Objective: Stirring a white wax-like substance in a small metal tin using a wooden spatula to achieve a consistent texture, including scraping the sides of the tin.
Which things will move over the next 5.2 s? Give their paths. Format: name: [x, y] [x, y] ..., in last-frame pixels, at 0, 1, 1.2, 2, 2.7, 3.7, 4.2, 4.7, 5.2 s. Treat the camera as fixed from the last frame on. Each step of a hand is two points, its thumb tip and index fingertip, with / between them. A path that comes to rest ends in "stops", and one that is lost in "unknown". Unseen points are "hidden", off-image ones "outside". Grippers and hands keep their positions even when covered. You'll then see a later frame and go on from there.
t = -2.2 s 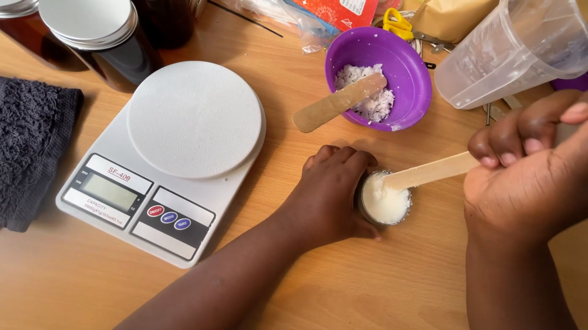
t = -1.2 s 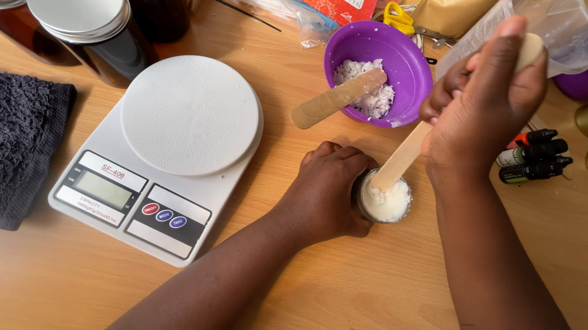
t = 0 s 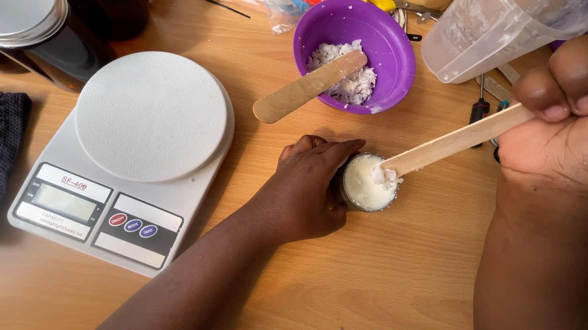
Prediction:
long pale wooden spatula: [501, 123] [458, 135] [455, 134] [394, 111] [440, 125] [449, 141] [418, 125] [381, 112] [457, 133]
left hand: [342, 210]/[362, 143] [355, 220]/[359, 168] [355, 221]/[360, 168] [353, 222]/[361, 169] [351, 232]/[357, 156] [358, 225]/[354, 165] [359, 227]/[357, 162] [358, 226]/[356, 166] [347, 215]/[360, 152]
right hand: outside [535, 102]/[543, 131] [531, 105]/[539, 134] outside/[445, 39] [531, 34]/[524, 66] [528, 109]/[531, 137] [511, 63]/[504, 100] outside/[412, 31] [543, 65]/[549, 99]

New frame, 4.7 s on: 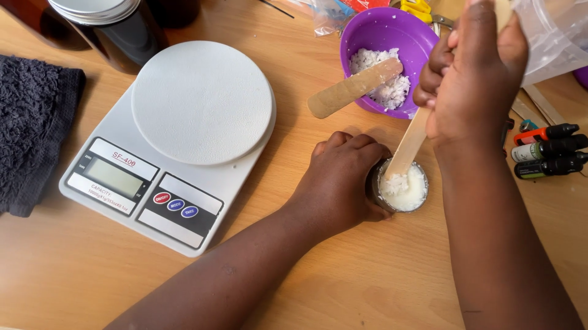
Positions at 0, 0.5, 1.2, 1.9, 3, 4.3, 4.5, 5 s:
long pale wooden spatula: [425, 116] [494, 142] [497, 144] [477, 139] [426, 117] [492, 146] [492, 150] [486, 140]
left hand: [385, 224]/[388, 166] [376, 212]/[393, 153] [381, 215]/[389, 163] [382, 217]/[391, 162] [382, 218]/[384, 164] [388, 222]/[391, 160] stops
right hand: [479, 0]/[466, 42] [587, 83]/outside [579, 110]/[585, 138] [577, 102]/[574, 134] [466, 2]/[460, 44] [584, 120]/[573, 155] outside/[571, 169] [585, 113]/[561, 153]

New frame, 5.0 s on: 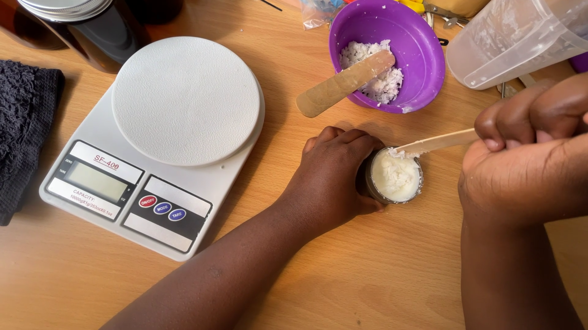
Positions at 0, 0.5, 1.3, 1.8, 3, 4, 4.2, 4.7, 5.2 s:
long pale wooden spatula: [480, 134] [458, 112] [440, 109] [487, 119] [431, 96] [498, 123] [495, 124] [488, 124] [494, 122]
left hand: [381, 217]/[382, 155] [381, 217]/[383, 154] [382, 225]/[375, 153] [384, 211]/[382, 138] [378, 209]/[380, 153] [382, 213]/[375, 150] [376, 205]/[382, 147] [383, 214]/[375, 152] [375, 202]/[383, 148]
right hand: [583, 102]/[557, 145] [572, 36]/[553, 81] [500, 15]/[501, 45] [556, 79]/[571, 107] outside/[491, 22] [586, 74]/[587, 109] [574, 81]/[581, 106] stops

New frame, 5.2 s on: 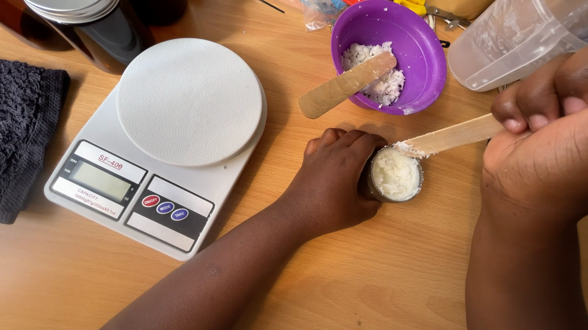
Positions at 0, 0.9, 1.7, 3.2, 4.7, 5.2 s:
long pale wooden spatula: [494, 125] [487, 127] [475, 133] [439, 115] [452, 116] [490, 122]
left hand: [376, 203]/[384, 150] [380, 211]/[378, 153] [380, 212]/[378, 155] [384, 214]/[368, 151] [383, 209]/[379, 151] [384, 208]/[379, 150]
right hand: [577, 81]/[578, 111] [567, 91]/[571, 120] [563, 104]/[564, 142] [499, 19]/[502, 49] [553, 43]/[540, 75] [562, 81]/[569, 114]

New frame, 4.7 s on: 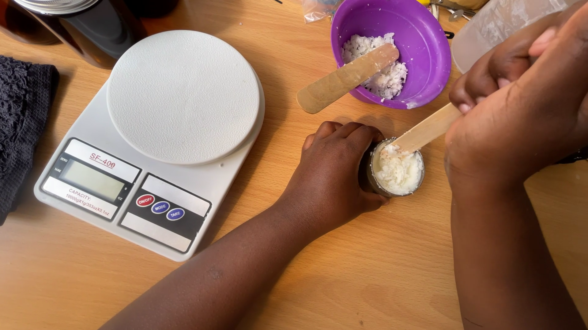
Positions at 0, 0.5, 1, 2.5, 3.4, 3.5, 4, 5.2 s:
long pale wooden spatula: [458, 109] [497, 116] [479, 123] [472, 105] [494, 113] [503, 111] [523, 112] [565, 108]
left hand: [385, 206]/[380, 147] [386, 206]/[381, 146] [385, 204]/[380, 144] [377, 213]/[384, 130] [391, 206]/[381, 139] [389, 207]/[382, 135] [387, 200]/[386, 125] [391, 198]/[393, 133]
right hand: [569, 29]/[552, 64] [575, 71]/[582, 107] [563, 91]/[559, 127] [562, 14]/[561, 50] [571, 59]/[581, 87] [584, 56]/outside outside outside

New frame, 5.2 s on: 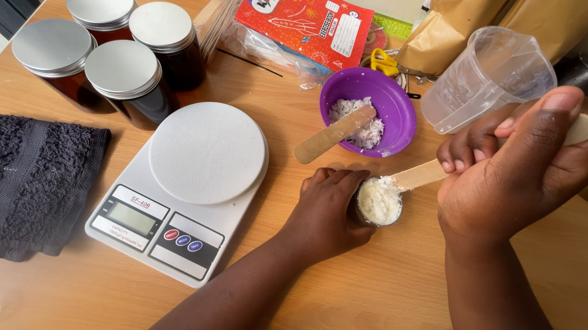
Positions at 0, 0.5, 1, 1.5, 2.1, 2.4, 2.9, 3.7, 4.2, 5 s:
small round tin of white wax: [378, 202] [376, 202] [374, 205] [374, 205] [373, 205] [375, 205] [425, 138] [391, 89] [398, 83] [408, 74]
long pale wooden spatula: [459, 165] [451, 164] [448, 164] [424, 161] [394, 144] [424, 161] [519, 127] [472, 136] [494, 119] [495, 120]
left hand: [372, 230]/[371, 176] [373, 234]/[368, 181] [372, 237]/[357, 189] [370, 236]/[359, 190] [369, 234]/[359, 188] [367, 230]/[363, 189] [389, 141]/[427, 112] [362, 83]/[417, 70] [372, 76]/[423, 70] [391, 72]/[429, 48]
right hand: [570, 100]/[511, 141] [555, 97]/[499, 137] [546, 100]/[512, 139] [505, 110]/[469, 135] [442, 63]/[425, 96] [489, 87]/[471, 120] outside/[577, 113] [502, 137]/[486, 141] [554, 104]/[507, 116] [523, 124]/[508, 127]

